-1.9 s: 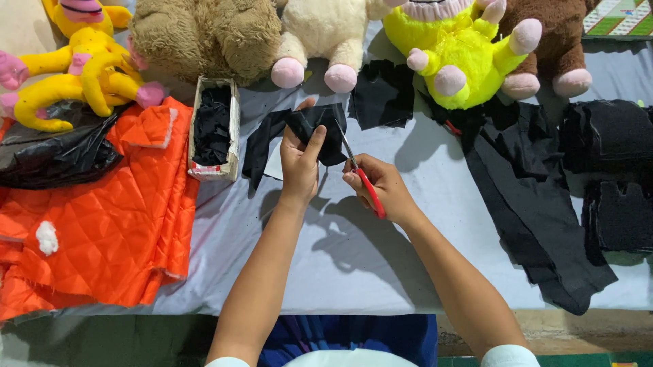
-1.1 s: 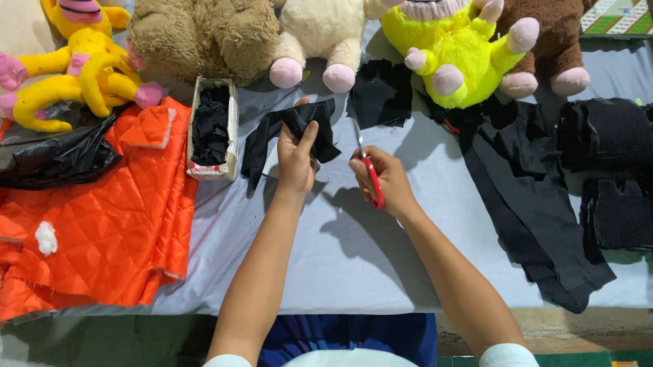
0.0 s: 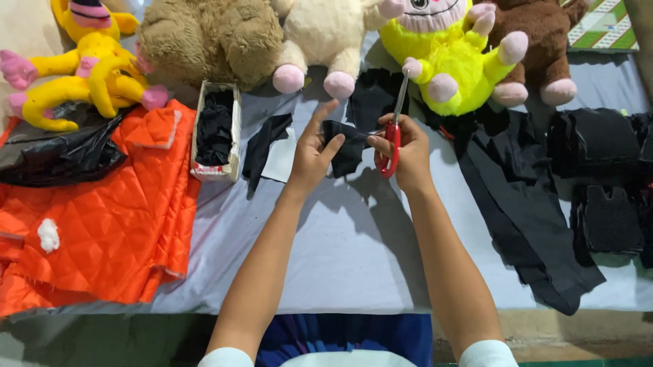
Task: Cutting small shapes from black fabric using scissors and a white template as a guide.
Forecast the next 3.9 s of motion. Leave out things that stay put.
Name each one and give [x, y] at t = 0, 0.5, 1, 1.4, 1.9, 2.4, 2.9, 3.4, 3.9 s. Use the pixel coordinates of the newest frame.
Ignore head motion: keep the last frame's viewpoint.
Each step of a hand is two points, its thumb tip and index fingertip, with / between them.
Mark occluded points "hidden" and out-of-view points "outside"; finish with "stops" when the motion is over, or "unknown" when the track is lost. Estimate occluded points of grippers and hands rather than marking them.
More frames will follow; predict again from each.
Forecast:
red-handled scissors: [395, 123] [389, 126] [354, 161] [349, 159] [353, 152] [353, 154] [353, 153] [355, 152] [385, 130]
small black fabric piece: [346, 146] [340, 143] [311, 128] [315, 129] [325, 131] [327, 130] [327, 131] [326, 132] [341, 143]
left hand: [341, 134]/[334, 97] [347, 139]/[348, 120] [315, 121]/[309, 98] [324, 126]/[314, 97] [338, 133]/[324, 99] [342, 135]/[327, 98] [341, 135]/[324, 98] [337, 133]/[323, 97] [352, 152]/[350, 115]
right hand: [369, 139]/[382, 121] [367, 135]/[374, 124] [348, 164]/[346, 184] [342, 160]/[335, 173] [343, 156]/[337, 162] [341, 158]/[337, 159] [342, 156]/[338, 158] [342, 157]/[340, 158] [360, 142]/[367, 131]

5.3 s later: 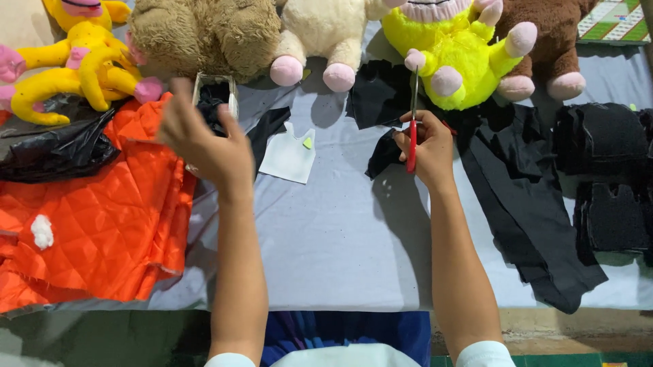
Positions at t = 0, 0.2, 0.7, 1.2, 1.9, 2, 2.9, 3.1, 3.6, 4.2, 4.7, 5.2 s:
red-handled scissors: [413, 120] [408, 125] [403, 130] [409, 123] [418, 123] [410, 126] [387, 132] [379, 138] [368, 150] [354, 160] stops
small black fabric piece: [386, 152] [374, 157] [370, 160] [367, 156] [375, 133] [369, 141] [341, 146] [335, 144] [306, 125] [311, 118] [315, 121] [315, 121]
left hand: [220, 103]/[183, 87] [339, 134]/[333, 123] [355, 144]/[356, 147] [342, 140]/[356, 116] [352, 133]/[380, 164] [344, 125]/[377, 149] [332, 134]/[323, 113] [337, 132]/[324, 109] [313, 113]/[306, 97] [321, 126]/[310, 97] [327, 129]/[318, 101] [327, 129]/[317, 99]
right hand: [393, 135]/[400, 119] [384, 142]/[389, 124] [381, 154]/[385, 134] [387, 137]/[391, 120] [391, 133]/[400, 115] [384, 140]/[394, 119] [361, 148]/[370, 130] [357, 154]/[363, 135] [360, 151]/[353, 161] [346, 165]/[339, 172] [345, 163]/[338, 163] [344, 163]/[339, 163]

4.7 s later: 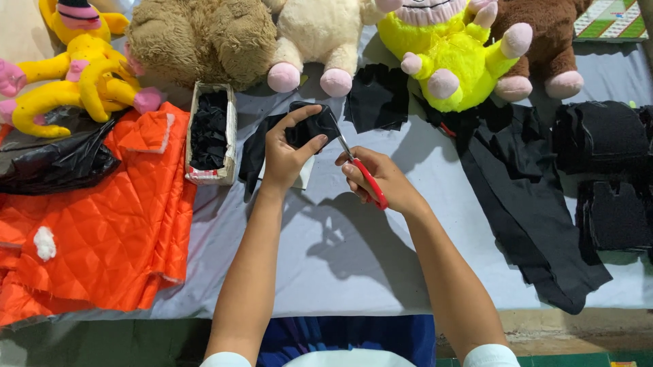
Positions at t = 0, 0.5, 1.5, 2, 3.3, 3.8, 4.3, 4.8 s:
red-handled scissors: [354, 161] [353, 160] [354, 161] [367, 150] [423, 138] [411, 134] [395, 131] [390, 133]
small black fabric piece: [312, 125] [313, 126] [310, 125] [307, 123] [374, 157] [358, 135] [344, 141] [348, 149]
left hand: [324, 134]/[315, 105] [324, 133]/[314, 104] [321, 133]/[310, 102] [318, 132]/[307, 100] [367, 163]/[365, 181] [348, 136]/[352, 144] [338, 138]/[329, 140] [348, 139]/[356, 128]
right hand: [343, 167]/[337, 167] [342, 167]/[337, 167] [342, 167]/[338, 169] [354, 154]/[350, 156] [392, 133]/[411, 127] [382, 133]/[397, 126] [366, 137]/[382, 125] [358, 144]/[372, 129]

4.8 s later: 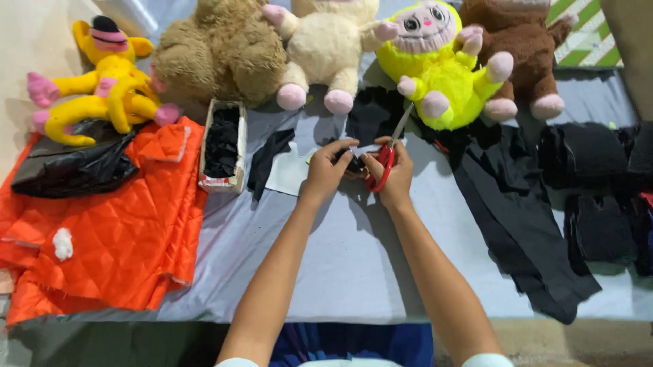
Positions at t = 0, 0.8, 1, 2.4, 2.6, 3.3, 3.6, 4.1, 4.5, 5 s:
red-handled scissors: [391, 147] [388, 151] [370, 162] [361, 178] stops
small black fabric piece: [351, 160] [339, 142] [330, 136] [332, 138] [332, 137] [330, 136] stops
left hand: [351, 151]/[359, 141] [340, 146]/[338, 127] [331, 142]/[327, 121] [341, 153]/[332, 118] [338, 152]/[329, 118] [339, 151]/[326, 116] [339, 151]/[325, 115] [341, 148]/[324, 112] [341, 148]/[322, 114] [339, 147]/[316, 113]
right hand: [361, 156]/[374, 143] [366, 164]/[372, 148] [360, 168]/[358, 161] [350, 182]/[347, 184] stops

